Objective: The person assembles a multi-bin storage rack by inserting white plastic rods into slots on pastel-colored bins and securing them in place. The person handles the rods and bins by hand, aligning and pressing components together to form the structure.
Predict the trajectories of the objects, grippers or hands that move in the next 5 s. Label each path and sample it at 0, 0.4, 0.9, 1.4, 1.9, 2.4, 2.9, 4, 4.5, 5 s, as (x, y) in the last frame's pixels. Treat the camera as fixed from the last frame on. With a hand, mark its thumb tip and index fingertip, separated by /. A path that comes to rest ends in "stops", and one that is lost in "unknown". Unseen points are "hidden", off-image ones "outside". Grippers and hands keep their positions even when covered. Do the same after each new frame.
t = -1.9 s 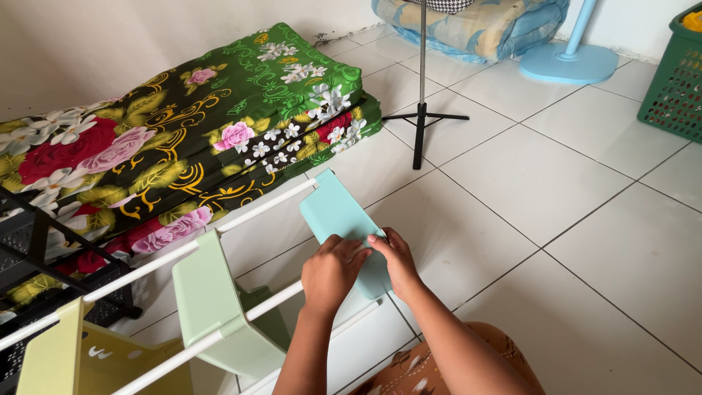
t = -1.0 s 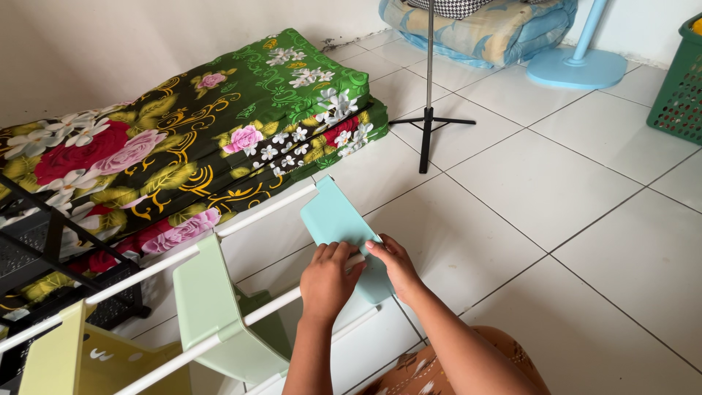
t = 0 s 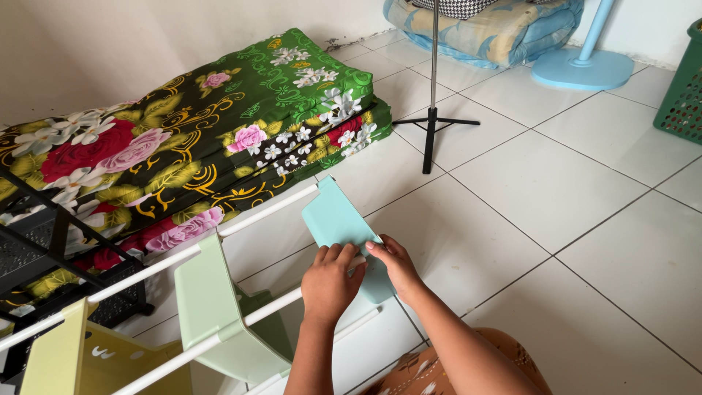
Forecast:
left hand: (363, 266)/(354, 252) (362, 265)/(354, 253) (360, 264)/(353, 257) (360, 265)/(352, 257) (360, 266)/(349, 256) (362, 265)/(349, 256) (367, 259)/(345, 260) (306, 194)/(294, 193) (332, 209)/(319, 213) (334, 206)/(331, 204)
right hand: (368, 244)/(365, 247) (368, 244)/(365, 247) (365, 248)/(363, 249) (364, 250)/(362, 252) (364, 247)/(361, 252) (366, 249)/(359, 246) (369, 242)/(360, 251) (336, 248)/(338, 227) (351, 238)/(359, 212) (352, 237)/(362, 210)

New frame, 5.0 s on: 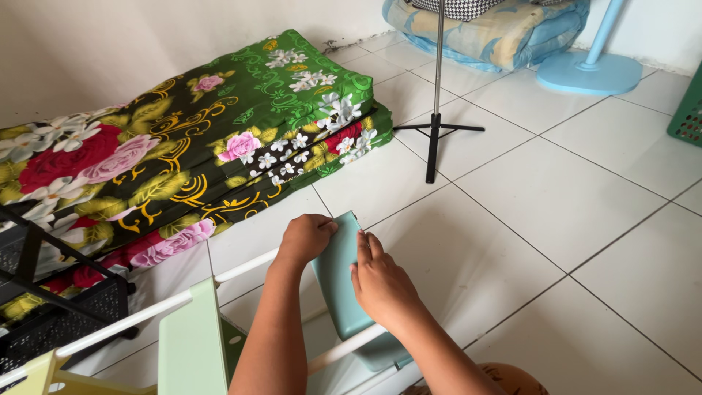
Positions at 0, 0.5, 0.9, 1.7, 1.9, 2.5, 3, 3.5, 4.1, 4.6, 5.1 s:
left hand: (333, 226)/(330, 223) (332, 227)/(331, 226) (332, 227)/(330, 226) (339, 217)/(331, 231) (339, 217)/(331, 232) (337, 223)/(329, 229) (336, 224)/(329, 229) (342, 218)/(327, 225) (348, 214)/(329, 225) (347, 215)/(329, 224) (350, 214)/(316, 229)
right hand: (353, 266)/(364, 234) (351, 267)/(363, 234) (351, 267)/(363, 235) (349, 269)/(361, 235) (349, 269)/(361, 235) (348, 272)/(361, 236) (348, 271)/(361, 236) (346, 272)/(358, 237) (345, 275)/(354, 242) stops

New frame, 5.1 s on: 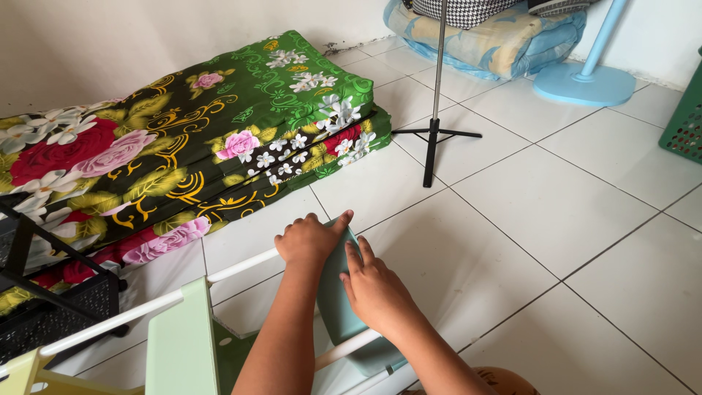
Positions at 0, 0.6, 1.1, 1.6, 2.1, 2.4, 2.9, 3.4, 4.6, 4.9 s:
pastel multi-bin storage rack with white rods: (185, 350) (184, 352) (184, 352) (183, 351) (183, 351) (183, 351) (184, 351) (184, 354) (181, 365) (182, 362)
left hand: (350, 215)/(315, 229) (345, 217)/(321, 232) (343, 218)/(323, 227) (343, 218)/(324, 230) (343, 217)/(323, 230) (343, 217)/(323, 230) (345, 217)/(323, 232) (345, 216)/(315, 218) (325, 299)/(323, 329) (316, 278)/(305, 293)
right hand: (344, 276)/(353, 244) (344, 277)/(353, 246) (343, 277)/(352, 246) (343, 277)/(352, 246) (342, 277)/(352, 245) (342, 277)/(352, 246) (344, 277)/(352, 247) (345, 275)/(360, 238) (346, 259)/(353, 241) (350, 257)/(356, 259)

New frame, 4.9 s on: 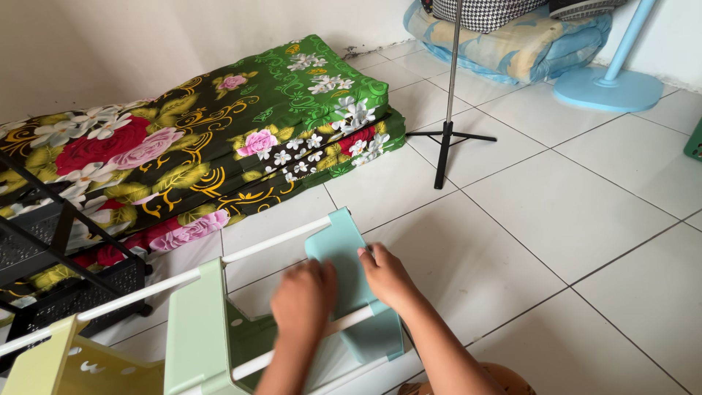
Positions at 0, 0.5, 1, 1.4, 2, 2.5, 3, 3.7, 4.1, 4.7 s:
pastel multi-bin storage rack with white rods: (204, 335) (196, 320) (190, 339) (197, 357) (235, 353) (237, 342) (249, 322) (262, 301) (260, 315) (264, 322)
left hand: (328, 265)/(316, 279) (256, 226)/(247, 246) (270, 233)/(248, 246) (280, 254)/(259, 264) (237, 277)/(211, 274) (204, 309)/(202, 305) (228, 308)/(191, 270) (258, 304)/(222, 265) (273, 197)/(247, 174) (290, 217)/(283, 210)
right hand: (360, 249)/(366, 252) (362, 249)/(364, 262) (364, 252)/(368, 258) (363, 244)/(367, 236) (369, 236)/(365, 235) (367, 251)/(357, 243) (370, 255)/(371, 264) (364, 254)/(389, 249) (359, 259)/(384, 255) (361, 263)/(373, 251)

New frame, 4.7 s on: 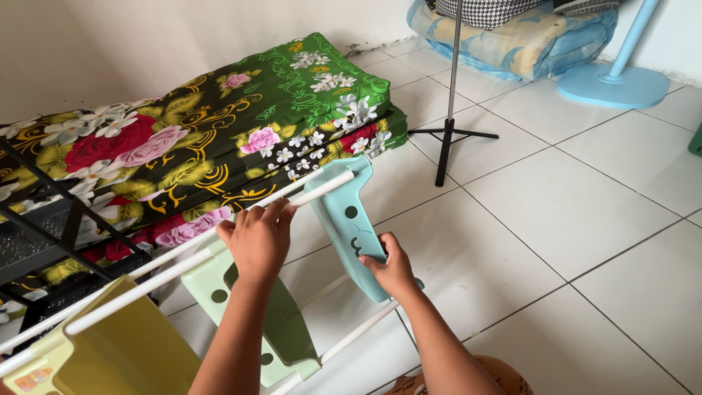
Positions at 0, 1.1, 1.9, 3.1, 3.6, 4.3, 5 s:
pastel multi-bin storage rack with white rods: (263, 313) (227, 299) (231, 297) (230, 301) (239, 302) (232, 310) (226, 318)
left hand: (289, 210)/(283, 203) (348, 271)/(342, 252) (368, 271)/(363, 260) (371, 278)/(367, 264) (342, 217)/(352, 208) (347, 206)/(344, 207) (344, 207)/(339, 209)
right hand: (360, 257)/(372, 245) (383, 283)/(377, 269) (372, 251)/(378, 253) (374, 258)/(372, 252) (373, 238)/(395, 214) (358, 255)/(374, 233) (362, 253)/(372, 236)

